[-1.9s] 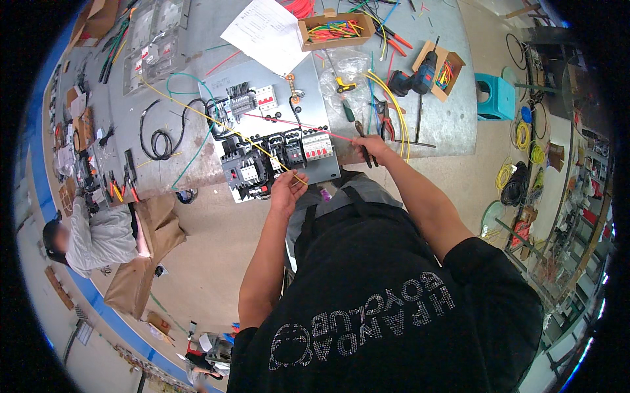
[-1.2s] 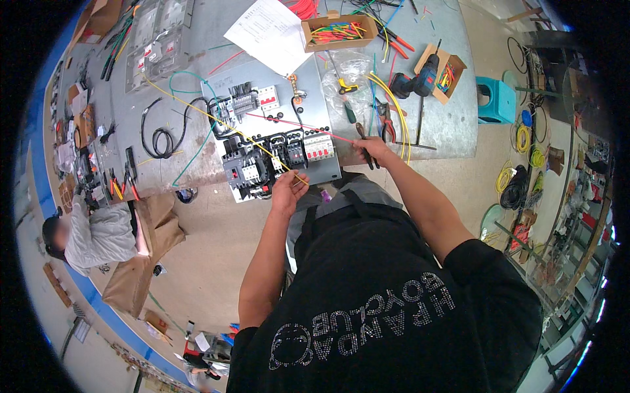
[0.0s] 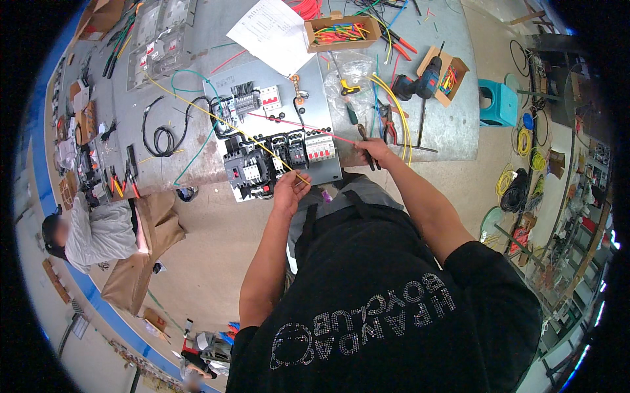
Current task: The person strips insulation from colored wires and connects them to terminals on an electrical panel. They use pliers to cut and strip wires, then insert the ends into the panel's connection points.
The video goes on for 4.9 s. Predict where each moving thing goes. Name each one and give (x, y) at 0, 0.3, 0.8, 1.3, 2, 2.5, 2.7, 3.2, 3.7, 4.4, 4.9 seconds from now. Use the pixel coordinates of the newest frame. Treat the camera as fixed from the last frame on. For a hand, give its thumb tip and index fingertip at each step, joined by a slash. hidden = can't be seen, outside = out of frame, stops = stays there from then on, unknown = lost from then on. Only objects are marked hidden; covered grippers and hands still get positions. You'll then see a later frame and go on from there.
dark-handled pliers: (366, 145) (367, 145) (366, 145) (367, 146) (367, 146) (367, 146) (366, 146) (366, 145) (367, 144) (370, 145) (397, 166)
red wire: (303, 126) (304, 125) (303, 125) (304, 126) (304, 126) (304, 126) (303, 125) (303, 125) (304, 125) (306, 125) (330, 137)
yellow wire: (262, 147) (262, 147) (262, 147) hidden hidden (262, 147) (262, 147) (262, 147) (263, 147) (264, 146) (276, 143)
right hand: (356, 143)/(358, 148) (356, 142)/(359, 148) (356, 142)/(358, 148) (356, 142)/(358, 148) (356, 143)/(358, 148) (356, 143)/(358, 148) (355, 144)/(358, 148) (355, 143)/(358, 149) (356, 142)/(358, 148) (358, 144)/(361, 150) (384, 170)/(384, 172)

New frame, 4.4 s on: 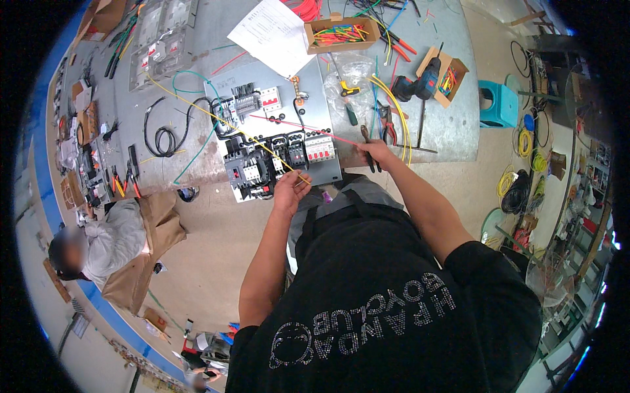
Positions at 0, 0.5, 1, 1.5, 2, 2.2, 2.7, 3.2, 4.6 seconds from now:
dark-handled pliers: (369, 146) (396, 167) (352, 167) (352, 178) (352, 199) (347, 218) (333, 229) (324, 237) (273, 161)
red wire: (306, 127) (329, 139) (289, 157) (284, 149) (287, 165) (282, 168) (270, 171) (263, 180) (253, 237)
yellow wire: (264, 147) (276, 144) (283, 150) (281, 148) (285, 165) (282, 169) (269, 171) (262, 180) (245, 225)
left hand: (294, 171)/(300, 171) (311, 173)/(315, 173) (320, 175)/(325, 172) (310, 165)/(319, 160) (252, 130)/(259, 127) (251, 133)/(257, 128) (238, 135)/(241, 130) (233, 143)/(234, 137) (242, 215)/(241, 201)
right hand: (358, 146)/(360, 151) (383, 171)/(382, 173) (340, 181)/(343, 183) (345, 194)/(349, 197) (344, 219)/(346, 212) (339, 235)/(340, 220) (334, 234)/(330, 225) (329, 242)/(323, 232) (279, 175)/(283, 165)

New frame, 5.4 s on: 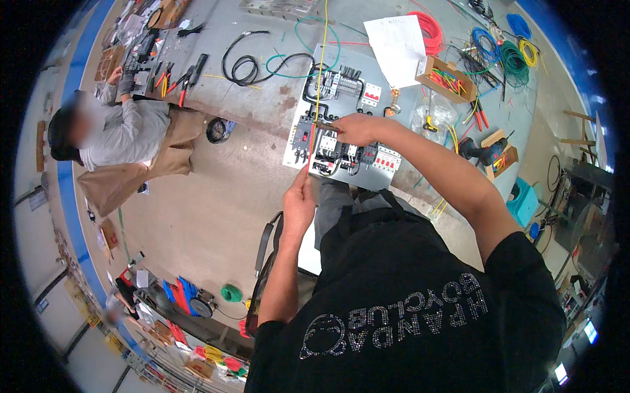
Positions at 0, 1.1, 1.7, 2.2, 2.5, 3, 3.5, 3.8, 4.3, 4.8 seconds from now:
dark-handled pliers: (330, 127) (326, 95) (408, 162) (467, 185) (468, 200) (449, 214) (439, 215) (435, 213) (432, 219) (416, 210)
red wire: (299, 201) (281, 161) (400, 133) (462, 163) (473, 165) (454, 183) (446, 185) (439, 183) (441, 190) (402, 168)
yellow wire: (305, 182) (284, 152) (403, 134) (460, 162) (470, 164) (452, 179) (443, 182) (436, 180) (439, 187) (401, 169)
left hand: (308, 180)/(308, 165) (285, 154)/(283, 142) (401, 69)/(408, 74) (515, 297)/(526, 290) unknown
right hand: (340, 139)/(341, 135) (326, 113)/(336, 111) (400, 176)/(401, 169) (452, 190)/(449, 188) (453, 196)/(451, 198) (432, 208)/(430, 212) (423, 208)/(420, 213) (418, 209)/(415, 212) (418, 214)/(416, 219) (398, 208)/(396, 210)

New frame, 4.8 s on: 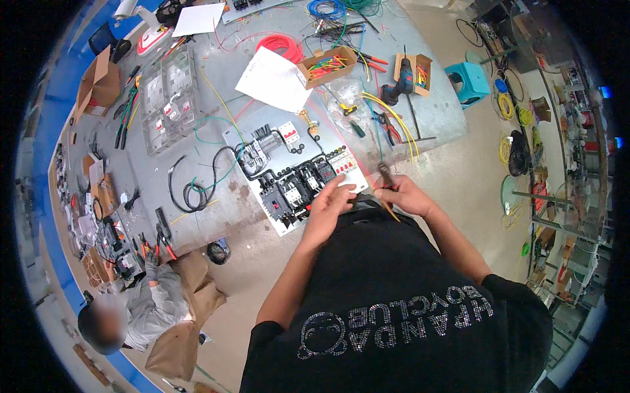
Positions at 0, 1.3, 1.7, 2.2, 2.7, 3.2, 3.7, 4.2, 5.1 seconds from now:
dark-handled pliers: (388, 181) (395, 184) (389, 180) (385, 173) (381, 177) (406, 138) (387, 128) (370, 138) (378, 144)
red wire: (350, 165) (333, 188) (339, 180) (328, 168) (330, 180) (267, 222) (289, 214) (303, 223) (366, 150)
yellow wire: (349, 167) (334, 189) (335, 182) (329, 166) (360, 171) (397, 115) stops
green wire: (376, 131) (376, 131) (376, 131) (376, 131) (376, 131) (376, 131) (376, 131) (375, 124) (364, 137)
left hand: (344, 190)/(346, 178) (243, 184)/(253, 176) (278, 177)/(285, 163) (317, 165)/(319, 155) (308, 164)/(305, 155) (240, 199)/(236, 193) (295, 220)/(299, 216) (316, 235)/(321, 231) (369, 168)/(371, 170)
right hand: (375, 193)/(376, 194) (393, 202)/(394, 202) (388, 197)/(390, 199) (383, 191)/(386, 196) (379, 186)/(382, 190) (399, 142)/(402, 146) (386, 137)/(390, 138) (372, 146)/(375, 145) (372, 158)/(373, 158)

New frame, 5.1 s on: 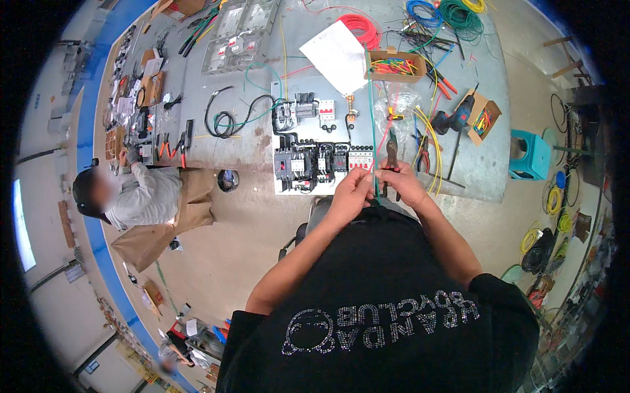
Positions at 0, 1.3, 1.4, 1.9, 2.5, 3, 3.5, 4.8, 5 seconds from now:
dark-handled pliers: (392, 160) (370, 154) (354, 159) (363, 144) (365, 153) (360, 137) (356, 133) (340, 114) (336, 108)
red wire: (377, 160) (363, 153) (350, 152) (329, 167) (323, 173) (317, 166) (315, 163) (309, 145) (307, 141)
green wire: (374, 147) (352, 164) (344, 161) (325, 172) (321, 175) (314, 168) (313, 166) (306, 149) (304, 146)
left hand: (369, 177)/(371, 180) (308, 205)/(319, 203) (307, 206)/(318, 205) (288, 209)/(292, 209) (280, 194)/(283, 191) (279, 191)/(279, 188) (281, 190)/(282, 188) (273, 190)/(276, 188) (273, 187)/(276, 185)
right hand: (379, 171)/(380, 171) (353, 157)/(355, 161) (339, 165)/(341, 168) (347, 145)/(349, 150) (352, 152)/(355, 157) (347, 137)/(350, 142) (342, 132)/(347, 135) (329, 115)/(331, 118) (324, 110)/(326, 115)

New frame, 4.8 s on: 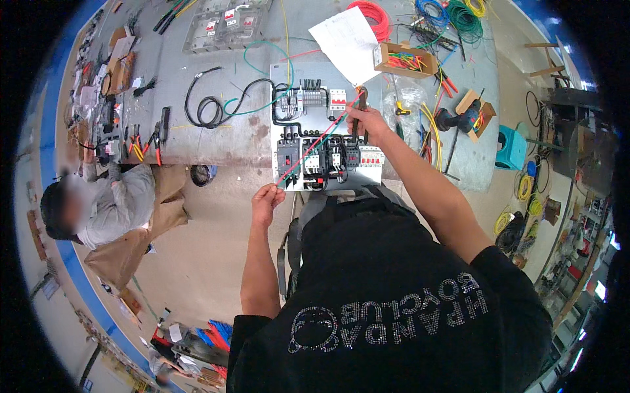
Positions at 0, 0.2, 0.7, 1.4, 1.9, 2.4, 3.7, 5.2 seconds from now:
dark-handled pliers: (360, 108) (354, 100) (348, 105) (357, 99) (343, 104) (332, 109) (342, 108) (359, 126)
red wire: (320, 139) (316, 134) (307, 133) (316, 131) (313, 129) (313, 132) (309, 139) (304, 138)
green wire: (319, 143) (315, 140) (310, 147) (314, 134) (311, 134) (311, 137) (309, 141) (301, 139)
right hand: (349, 108)/(348, 111) (340, 102)/(342, 107) (335, 107)/(337, 109) (338, 105)/(342, 109) (327, 111)/(334, 105) (319, 113)/(326, 114) (329, 113)/(330, 112) (351, 136)/(353, 138)

